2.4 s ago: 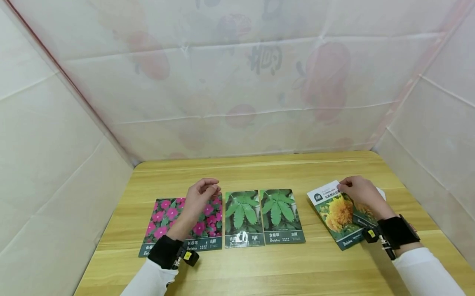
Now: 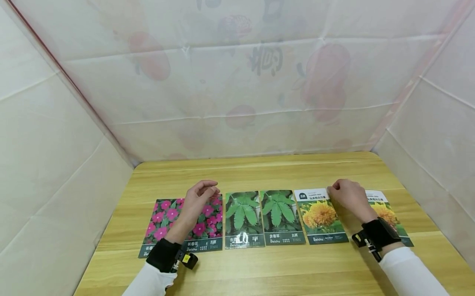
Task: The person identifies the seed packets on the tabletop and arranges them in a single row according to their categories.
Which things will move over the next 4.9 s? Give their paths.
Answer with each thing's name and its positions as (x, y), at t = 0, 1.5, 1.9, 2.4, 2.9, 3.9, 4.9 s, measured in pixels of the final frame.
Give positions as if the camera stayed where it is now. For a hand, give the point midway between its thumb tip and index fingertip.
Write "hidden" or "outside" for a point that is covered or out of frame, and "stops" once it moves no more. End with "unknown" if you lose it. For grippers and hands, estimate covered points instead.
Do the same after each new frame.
yellow sunflower seed packet: (381, 216) (377, 216) (379, 213) (382, 212) (369, 210) (360, 210) (358, 212)
right hand: (334, 193) (377, 205) (390, 196) (394, 190) (381, 188) (368, 189) (369, 193)

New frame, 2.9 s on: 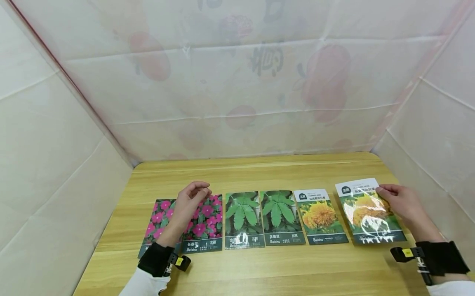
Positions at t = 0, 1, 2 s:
yellow sunflower seed packet: (369, 210) (360, 211) (358, 213)
right hand: (381, 189) (368, 189) (369, 193)

